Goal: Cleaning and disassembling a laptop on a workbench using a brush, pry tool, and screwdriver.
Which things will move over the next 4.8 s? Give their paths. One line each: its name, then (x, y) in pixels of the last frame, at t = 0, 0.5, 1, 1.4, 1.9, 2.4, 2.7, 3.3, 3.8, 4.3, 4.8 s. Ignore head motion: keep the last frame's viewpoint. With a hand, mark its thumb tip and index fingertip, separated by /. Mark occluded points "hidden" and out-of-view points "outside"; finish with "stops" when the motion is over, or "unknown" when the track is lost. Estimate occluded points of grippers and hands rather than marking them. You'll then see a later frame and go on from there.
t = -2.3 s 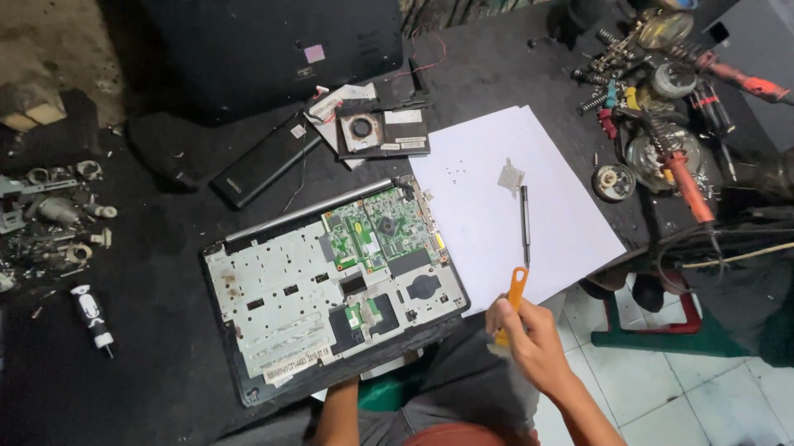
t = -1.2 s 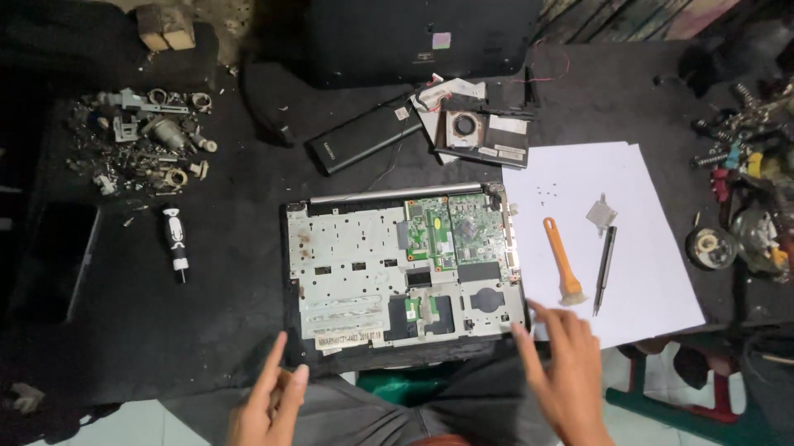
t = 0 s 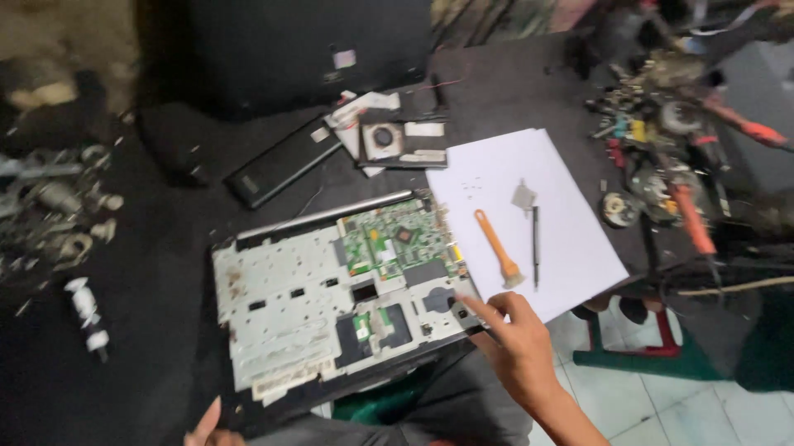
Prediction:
partly disassembled Acer laptop: (346, 295) (355, 297) (366, 307) (362, 313) (356, 305) (353, 256) (346, 247) stops
right hand: (477, 333)/(467, 295) (502, 310)/(471, 301) (519, 313)/(484, 310) (517, 314)/(483, 311) (517, 272)/(489, 273) (466, 165)/(478, 157) (439, 107)/(456, 98) (415, 75)/(423, 62) (396, 73)/(411, 68) (394, 78)/(414, 69) (408, 82)/(420, 67)

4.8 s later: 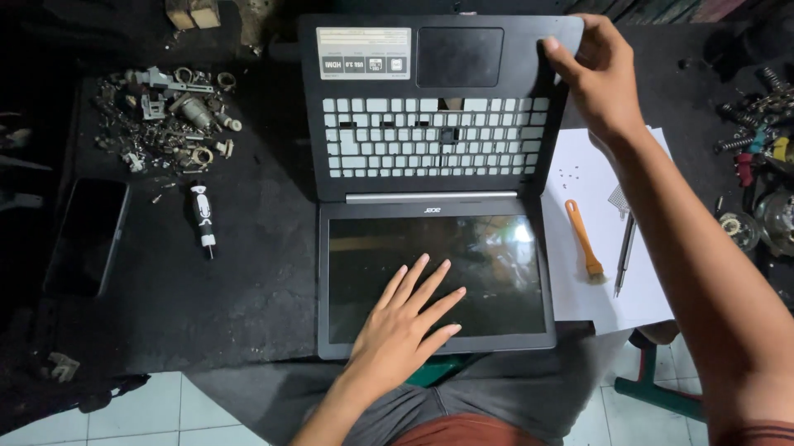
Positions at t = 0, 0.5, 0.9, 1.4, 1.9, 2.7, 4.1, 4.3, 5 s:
partly disassembled Acer laptop: (432, 203) (434, 205) (435, 248) (438, 271) stops
slim black screwdriver: (625, 251) (625, 251) (625, 251) (625, 251) (625, 251) (611, 192) (575, 180) (576, 190) (563, 192)
left hand: (458, 328)/(465, 288) (460, 326)/(467, 286) (458, 324)/(467, 288) (431, 383)/(451, 377) (477, 297)/(488, 255) (515, 195)/(516, 188) stops
right hand: (547, 42)/(566, 26) (590, 68)/(618, 53) (678, 191)/(663, 194) (569, 355)/(556, 330) (606, 301)/(616, 287) (612, 191)/(600, 189) (575, 176)/(579, 180) (572, 186)/(583, 191) (569, 193)/(576, 187)

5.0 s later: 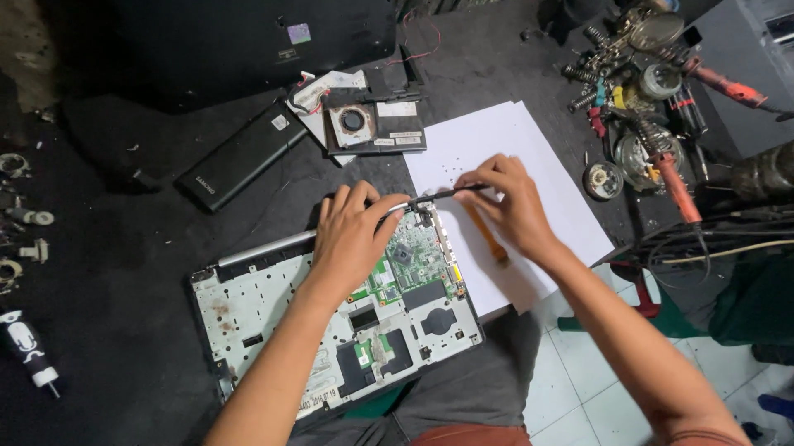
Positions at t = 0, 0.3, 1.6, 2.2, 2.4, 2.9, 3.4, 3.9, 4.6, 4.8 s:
slim black screwdriver: (447, 193) (440, 184) (441, 198) (441, 198) (474, 180) (359, 305) (147, 324) (158, 289) (169, 280) (171, 277)
left hand: (398, 212)/(400, 205) (399, 212)/(400, 205) (404, 208)/(401, 205) (402, 210)/(399, 202) (395, 206)/(395, 194) (372, 319)/(385, 293) (159, 340)/(163, 310) (160, 295)/(160, 289) (165, 287)/(179, 273) (165, 288)/(180, 271)
right hand: (453, 193)/(458, 186) (450, 177)/(443, 169) (454, 196)/(447, 190) (457, 195)/(450, 189) (484, 181)/(476, 178) (377, 310)/(392, 272) (368, 291)/(363, 283) stops

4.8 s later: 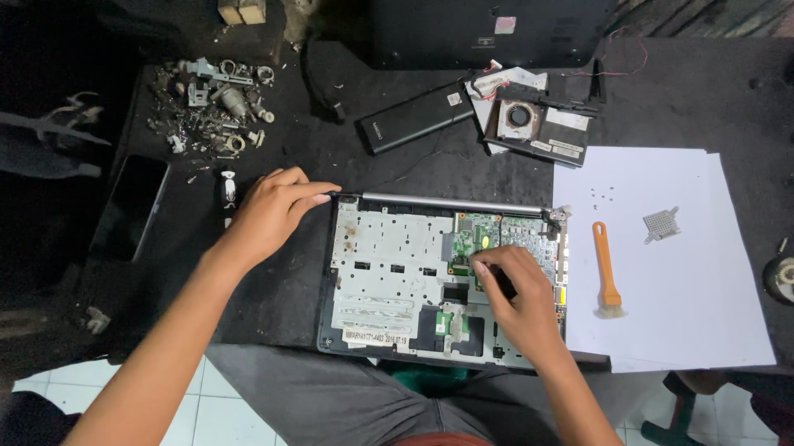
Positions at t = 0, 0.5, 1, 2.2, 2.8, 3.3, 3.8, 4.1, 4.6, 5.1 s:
slim black screwdriver: (330, 192) hidden hidden (386, 270) (402, 279) stops
long silver hinge cover: (453, 203) (453, 203) (453, 203) (453, 203) (458, 192) (462, 178) (485, 129) (463, 160) (486, 135) (480, 141)
left hand: (324, 198)/(337, 190) (327, 198)/(338, 189) (326, 205)/(339, 193) (362, 284)/(390, 260) (390, 290)/(408, 269) stops
right hand: (476, 265)/(468, 260) (474, 264)/(466, 258) (472, 264)/(465, 259) (487, 238)/(484, 222) (477, 197)/(473, 192) (478, 191)/(468, 182) (502, 160)/(488, 153) (481, 167)/(471, 157) (501, 148)/(503, 139) (493, 167)/(493, 148)

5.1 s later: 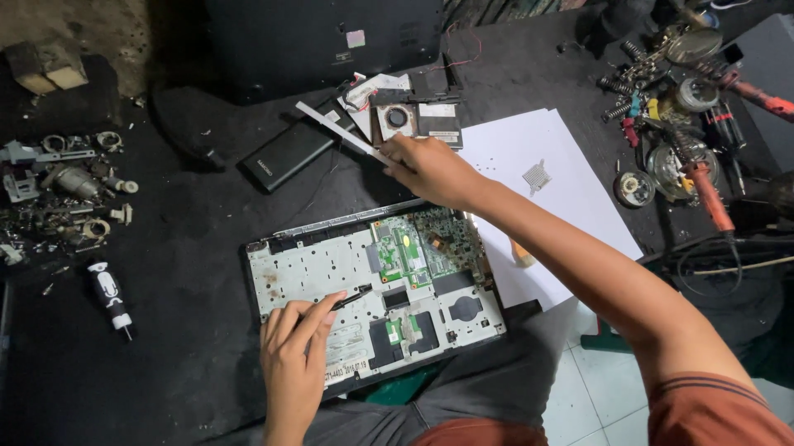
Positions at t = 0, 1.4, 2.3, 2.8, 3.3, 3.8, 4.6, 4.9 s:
slim black screwdriver: (344, 300) (329, 316) (559, 220) (545, 214) (543, 213) (544, 212) (556, 206) (544, 168)
long silver hinge cover: (370, 150) (433, 105) stops
left hand: (328, 319)/(340, 291) (331, 326)/(332, 308) (339, 316)/(340, 310) (381, 290)/(374, 257) (390, 277)/(376, 241) (388, 276)/(377, 241) (388, 276)/(378, 242) (401, 282)/(386, 232)
right hand: (389, 171)/(383, 153) (351, 333)/(335, 298) (570, 235)/(569, 233) (548, 229)/(558, 220) (545, 227)/(555, 221) (552, 223)/(555, 222) (565, 218)/(557, 228) (527, 186)/(582, 143)

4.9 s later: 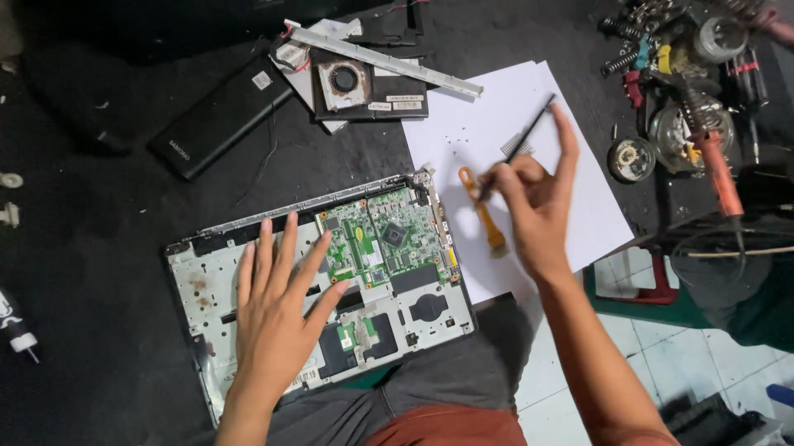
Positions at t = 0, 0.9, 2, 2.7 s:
slim black screwdriver: (517, 146) (473, 148) (454, 166) (467, 160)
right hand: (496, 170)/(565, 113) (453, 170)/(502, 129) (440, 183)/(471, 159) (446, 176)/(488, 144)

